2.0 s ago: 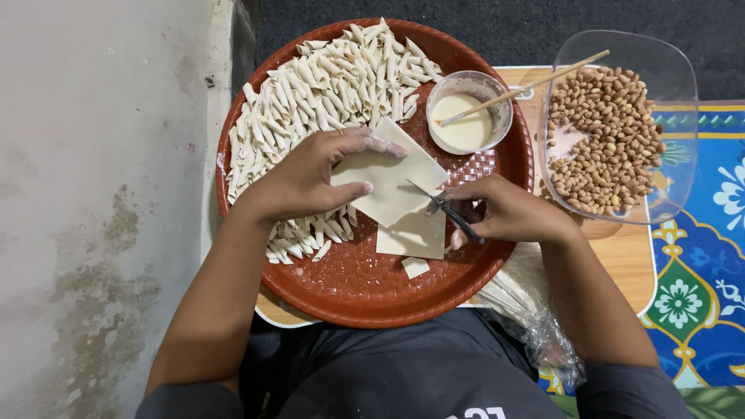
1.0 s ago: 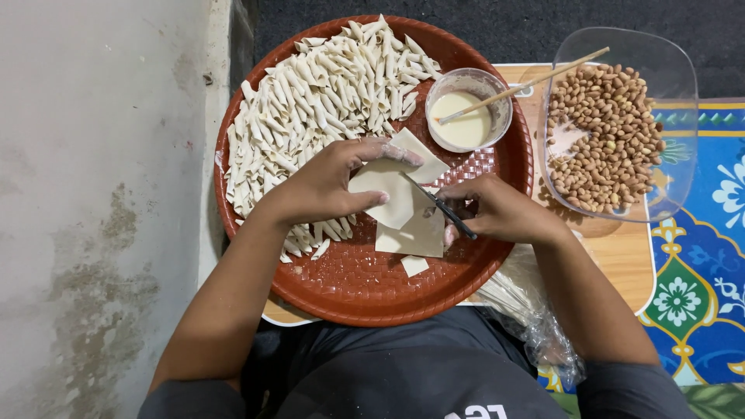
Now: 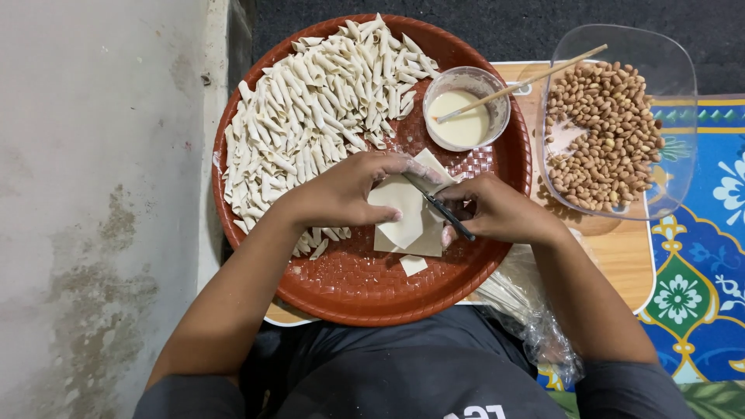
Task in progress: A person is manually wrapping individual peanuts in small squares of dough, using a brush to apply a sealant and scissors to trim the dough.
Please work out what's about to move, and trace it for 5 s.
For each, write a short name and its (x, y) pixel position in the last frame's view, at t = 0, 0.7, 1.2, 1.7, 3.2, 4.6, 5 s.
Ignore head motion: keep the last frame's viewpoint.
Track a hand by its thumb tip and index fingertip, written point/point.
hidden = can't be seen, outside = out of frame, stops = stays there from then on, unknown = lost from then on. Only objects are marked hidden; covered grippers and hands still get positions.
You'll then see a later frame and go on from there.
black-handled scissors: (434, 200) (460, 198) (457, 177) (479, 163) (442, 209) stops
pale dough sheet: (405, 200) (394, 200) (401, 201) (411, 175) (392, 168) (408, 183) (413, 190)
left hand: (399, 215)/(416, 184) (368, 211)/(397, 174) (394, 201)/(418, 145) (392, 176)/(401, 173) (374, 178)/(387, 160) (404, 199)/(419, 180) (411, 208)/(424, 183)
right hand: (439, 240)/(439, 221) (448, 223)/(452, 209) (434, 213)/(433, 181) (444, 188)/(453, 172) (443, 253)/(447, 231) (441, 246)/(436, 218) (439, 247)/(435, 219)

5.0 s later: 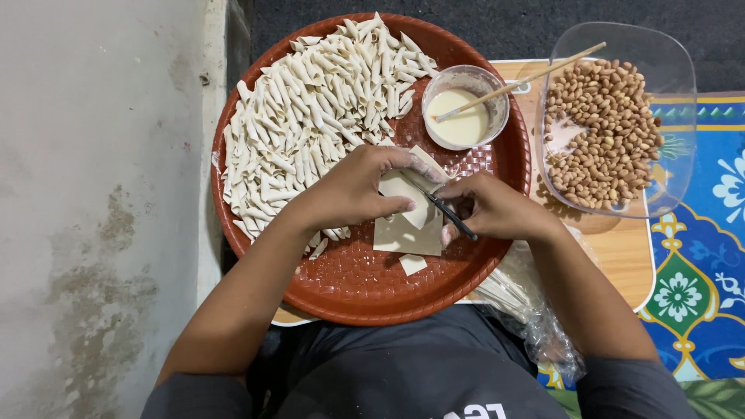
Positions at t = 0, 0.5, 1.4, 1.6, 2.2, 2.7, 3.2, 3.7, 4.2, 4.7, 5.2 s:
black-handled scissors: (438, 203) (439, 201) (448, 169) (445, 168) (457, 166) (487, 146) (439, 202) (431, 190) (429, 190) (429, 189) (438, 192)
pale dough sheet: (411, 189) (412, 191) (398, 177) (397, 177) (407, 180) (414, 174) (389, 137) (404, 154) (402, 157) (390, 165) (393, 164)
left hand: (409, 207)/(422, 181) (414, 208)/(429, 179) (386, 192)/(400, 165) (379, 187)/(392, 159) (404, 186)/(419, 152) (406, 172)/(406, 159) (379, 137)/(374, 125) (401, 154)/(395, 139) (399, 153)/(395, 138) (397, 156)/(395, 139) (399, 159)/(395, 135)
right hand: (438, 246)/(433, 217) (438, 239)/(439, 219) (431, 192)/(434, 174) (428, 193)/(432, 173) (428, 195)/(434, 173) (441, 167)/(452, 152) (426, 222)/(429, 209) (425, 222)/(421, 202) (424, 221)/(421, 200) (423, 218)/(427, 211) (428, 212)/(427, 203)

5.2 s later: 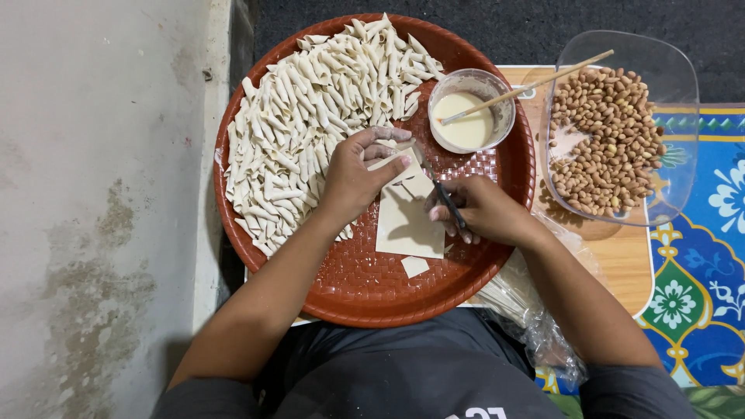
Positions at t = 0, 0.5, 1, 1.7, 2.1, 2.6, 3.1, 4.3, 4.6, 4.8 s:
black-handled scissors: (442, 193) (484, 147) (435, 191) (438, 187) (436, 185) (454, 165) (467, 153) (502, 160) (480, 161) (459, 184)
pale dough sheet: (398, 163) (427, 161) (412, 138) (416, 146) (412, 152) (405, 153) (393, 152) stops
left hand: (405, 159)/(402, 134) (410, 169)/(407, 145) (395, 149)/(388, 131) (401, 155)/(395, 138) (409, 158)/(404, 139) (404, 155)/(401, 138) (404, 196)/(417, 179) (432, 186)/(425, 181) (418, 186)/(424, 190) (413, 195)/(419, 190)
right hand: (432, 213)/(430, 204) (451, 168)/(457, 168) (426, 215)/(431, 208) (428, 215)/(427, 200) (427, 212)/(426, 200) (435, 187)/(438, 182) (441, 173)/(448, 169) (445, 172)/(457, 163) (441, 177)/(454, 169) (436, 189)/(443, 178)

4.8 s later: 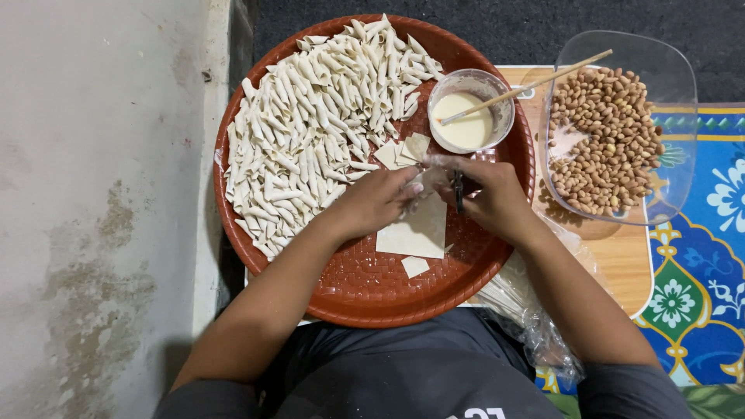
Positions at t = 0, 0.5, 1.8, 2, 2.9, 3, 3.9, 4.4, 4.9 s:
black-handled scissors: (459, 183) (459, 171) (440, 194) (452, 171) (435, 198) (435, 198) (445, 180) (424, 192) (425, 191)
pale dough strip: (426, 180) (409, 146) (398, 171) (411, 178) (410, 160) (410, 162) (395, 136) stops
left hand: (413, 194)/(419, 189) (397, 157)/(396, 169) (403, 171)/(402, 191) (408, 178)/(412, 191) (403, 170)/(405, 186) (404, 174)/(405, 190) (399, 149)/(395, 139) (381, 146)/(389, 138) (392, 155)/(390, 156)
right hand: (437, 187)/(443, 176) (435, 194)/(441, 177) (433, 219)/(434, 206) (434, 196)/(435, 185) (426, 232)/(437, 218) (426, 234)/(436, 219) (432, 196)/(442, 163) (442, 200)/(431, 170) (444, 194)/(429, 169)

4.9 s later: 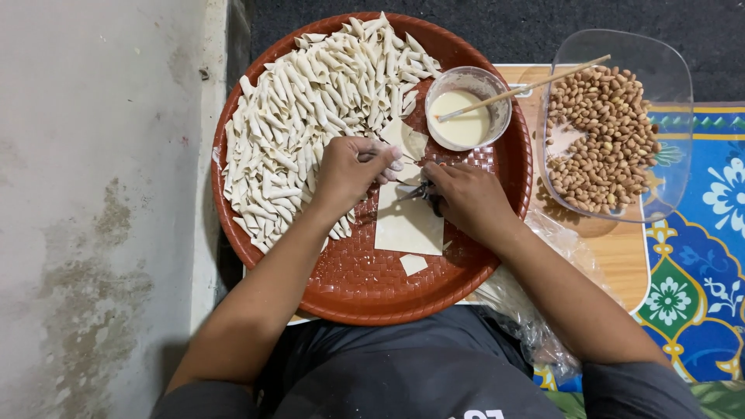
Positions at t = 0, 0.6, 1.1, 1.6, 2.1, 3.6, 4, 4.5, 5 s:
black-handled scissors: (424, 191) (464, 176) (488, 171) (469, 172) (474, 171) (436, 191) (437, 195) (449, 178) (475, 156)
pale dough strip: (409, 172) (419, 169) (423, 172) (420, 186) (420, 189) (412, 162) (401, 173) (408, 178) (423, 176)
left hand: (391, 155)/(389, 156) (381, 139)/(389, 159) (405, 148)/(416, 158) (409, 194)/(411, 206) (403, 193)/(408, 201) (400, 169)/(411, 179) (401, 171)/(411, 182) (405, 180)/(413, 185) (409, 186)/(414, 197)
right hand: (443, 193)/(427, 168) (444, 170)/(450, 160) (450, 169)/(466, 161) (436, 188)/(448, 179) (441, 181)/(454, 182) (431, 223)/(434, 208) (429, 223)/(439, 219) (432, 202)/(437, 195) (445, 177)/(448, 168)

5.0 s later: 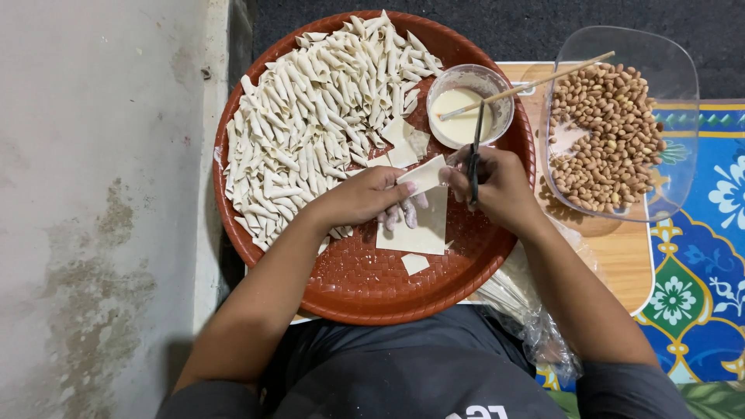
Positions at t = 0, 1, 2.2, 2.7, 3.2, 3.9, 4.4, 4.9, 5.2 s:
black-handled scissors: (475, 155) (435, 191) (454, 181) (456, 179) (456, 179) (456, 179) (456, 179) (456, 179) hidden
pale dough strip: (423, 176) (415, 156) (392, 164) hidden hidden hidden hidden hidden hidden
small dough square: hidden hidden hidden (417, 197) (427, 173) (466, 156) (656, 63) (496, 135) (406, 160)
clear plastic bag: (533, 308) (533, 308) (533, 308) (533, 308) (533, 308) (555, 322) (598, 305) (595, 298) (552, 320)
left hand: (409, 186)/(414, 197) (403, 171)/(408, 184) (391, 174)/(383, 181) (407, 206)/(407, 196) (389, 176)/(391, 177) (392, 175)/(385, 180) (387, 154)/(374, 180) (384, 164)/(376, 169) (384, 150)/(393, 148)
right hand: (444, 176)/(448, 167) (427, 221)/(438, 214) (484, 205)/(480, 179) (429, 182)/(426, 180) (440, 170)/(446, 163) (479, 154)/(480, 145) (672, 76)/(677, 54) (524, 142)/(530, 127) (424, 158)/(428, 151)

